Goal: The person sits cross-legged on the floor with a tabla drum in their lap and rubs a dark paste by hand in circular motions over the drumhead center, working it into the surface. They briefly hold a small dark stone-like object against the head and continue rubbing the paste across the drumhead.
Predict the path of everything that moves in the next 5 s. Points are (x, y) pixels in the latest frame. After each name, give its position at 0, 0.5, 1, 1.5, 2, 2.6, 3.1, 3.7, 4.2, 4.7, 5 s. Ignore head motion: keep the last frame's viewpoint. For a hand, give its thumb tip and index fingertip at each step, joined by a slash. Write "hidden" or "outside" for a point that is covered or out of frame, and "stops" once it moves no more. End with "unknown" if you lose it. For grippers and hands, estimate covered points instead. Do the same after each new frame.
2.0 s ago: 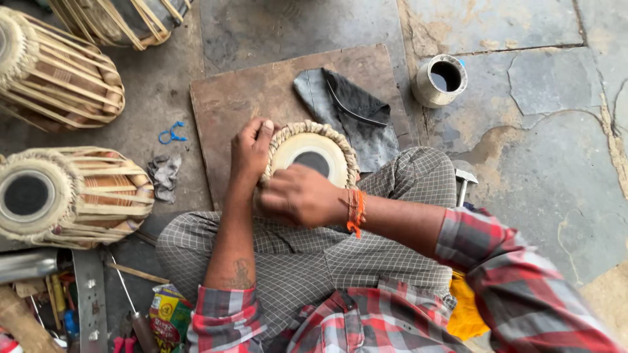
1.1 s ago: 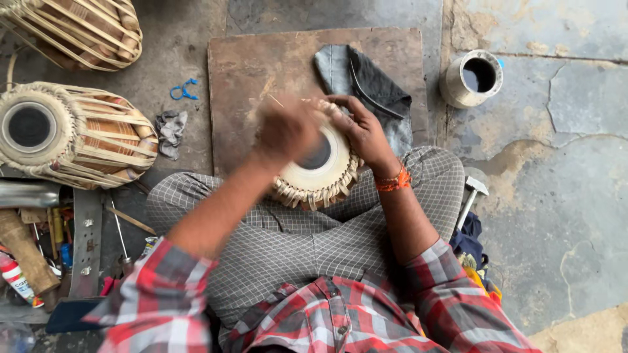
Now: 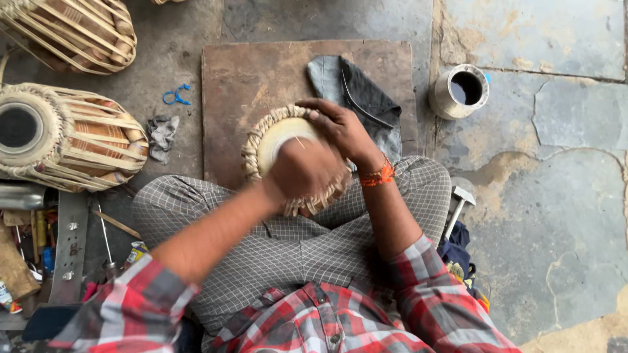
small tabla drum with braided rim: (296, 160) (305, 156) (310, 142) (307, 141) (298, 140) (296, 139) (297, 139) (296, 135) (291, 131) stops
left hand: (340, 184)/(319, 174) (350, 163)/(348, 157) (343, 121)/(339, 120) (345, 136)/(341, 136) (340, 146)/(323, 143) unknown
right hand: (311, 115)/(300, 103) (323, 115)/(314, 104) (325, 94)/(312, 83) (319, 96)/(309, 89) (311, 95)/(302, 86) (307, 97)/(301, 84) (302, 103)/(293, 80) (300, 93)/(292, 74) (304, 79)/(294, 76) (308, 76)/(311, 83) (310, 71)/(308, 79)

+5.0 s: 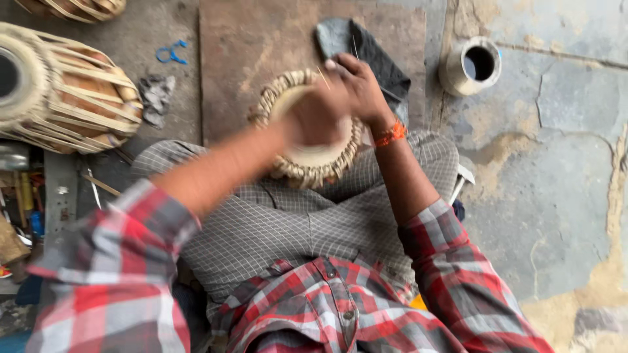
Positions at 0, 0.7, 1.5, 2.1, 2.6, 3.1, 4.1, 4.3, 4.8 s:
right hand: (328, 65)/(325, 74) (327, 70)/(321, 70) (338, 186)/(367, 128) (331, 177)/(361, 118) (328, 174)/(361, 116) (338, 162)/(357, 93) (319, 181)/(353, 118) (318, 182)/(362, 114) (321, 183)/(363, 120)

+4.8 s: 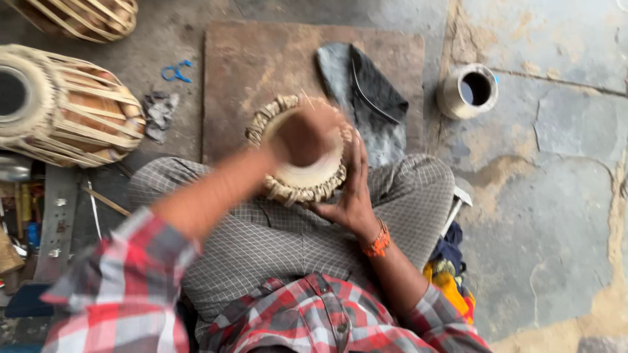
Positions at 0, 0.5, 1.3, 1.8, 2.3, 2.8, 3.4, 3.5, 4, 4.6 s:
right hand: (308, 204)/(351, 145) (309, 208)/(347, 142) (313, 201)/(354, 138) (305, 199)/(350, 128) (302, 204)/(349, 133) (307, 205)/(335, 145) (301, 206)/(348, 137) (300, 208)/(339, 138) (304, 210)/(345, 143) (301, 209)/(350, 139)

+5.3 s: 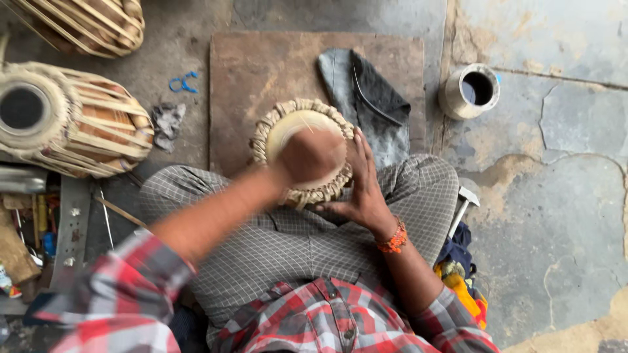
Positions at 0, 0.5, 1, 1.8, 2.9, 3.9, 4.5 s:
small tabla drum with braided rim: (302, 153) (312, 154) (323, 160) (345, 154) (357, 154) (358, 152) (361, 149)
small dark polishing stone: hidden (326, 148) (333, 138) (344, 124) hidden hidden hidden
left hand: (351, 142)/(348, 115) (338, 92)/(340, 60) (319, 93)/(329, 100) (347, 88)/(356, 86) (357, 90)/(365, 100) stops
right hand: (320, 205)/(357, 137) (316, 153)/(331, 137) (289, 169)/(288, 164) (320, 211)/(312, 204) (336, 198)/(346, 185) (344, 171)/(346, 158) (350, 143)/(355, 134)

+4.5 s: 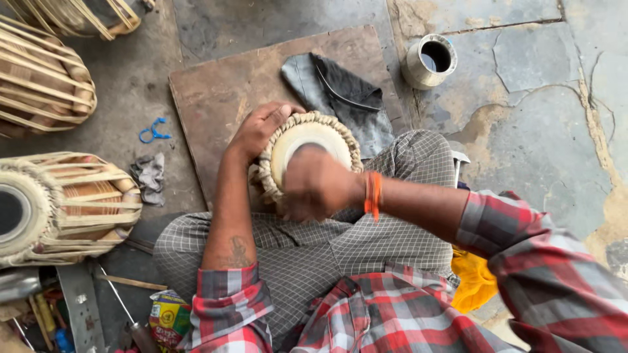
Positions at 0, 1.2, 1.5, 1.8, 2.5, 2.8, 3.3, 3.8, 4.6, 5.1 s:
small tabla drum with braided rim: (309, 165) (307, 161) (304, 163) (302, 161) (301, 160) (298, 160) (299, 160) (299, 156) stops
left hand: (288, 109)/(300, 115) (283, 107)/(296, 112) (280, 107)/(293, 110) (275, 107)/(288, 109) (273, 109)/(286, 114) (270, 107)/(283, 111) (270, 102)/(282, 102) (268, 105)/(280, 109) (264, 104)/(277, 102) (267, 106)/(280, 110)
right hand: (295, 165)/(296, 156) (291, 162)/(292, 152) (279, 186)/(282, 175) (272, 178)/(279, 168) (273, 195)/(273, 183) (267, 186)/(270, 174) (268, 164)/(274, 152) (267, 189)/(263, 177) (268, 161)/(269, 150) (268, 185)/(270, 175)

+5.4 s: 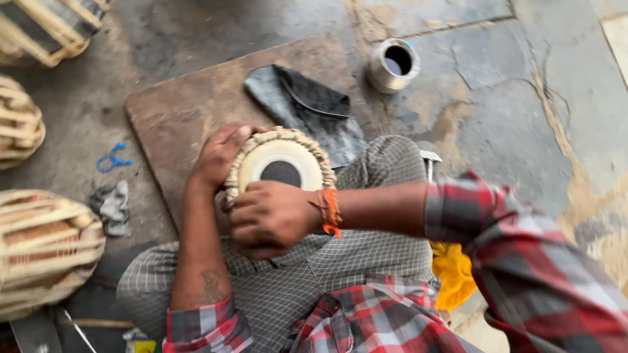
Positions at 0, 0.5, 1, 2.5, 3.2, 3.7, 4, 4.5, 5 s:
small tabla drum with braided rim: (280, 180) (287, 177) (287, 170) (287, 170) (289, 167) (290, 170) (290, 168) (286, 166) (275, 167)
small dark polishing stone: (250, 160) (248, 157) hidden hidden hidden (288, 158) hidden hidden hidden
left hand: (245, 131)/(260, 135) (251, 117)/(268, 125) (251, 114)/(268, 121) (268, 118)/(278, 108) (265, 117)/(277, 112) (266, 115)/(276, 108) (266, 115)/(276, 108) (248, 113)/(262, 110) (235, 112)/(249, 112)
right hand: (245, 232)/(243, 220) (230, 186)/(235, 172) (254, 234)/(261, 216) (272, 184)/(272, 172) (286, 201)/(285, 187) (286, 172)/(273, 157) (280, 194)/(275, 178) (246, 206)/(243, 188) (233, 159)/(237, 146)

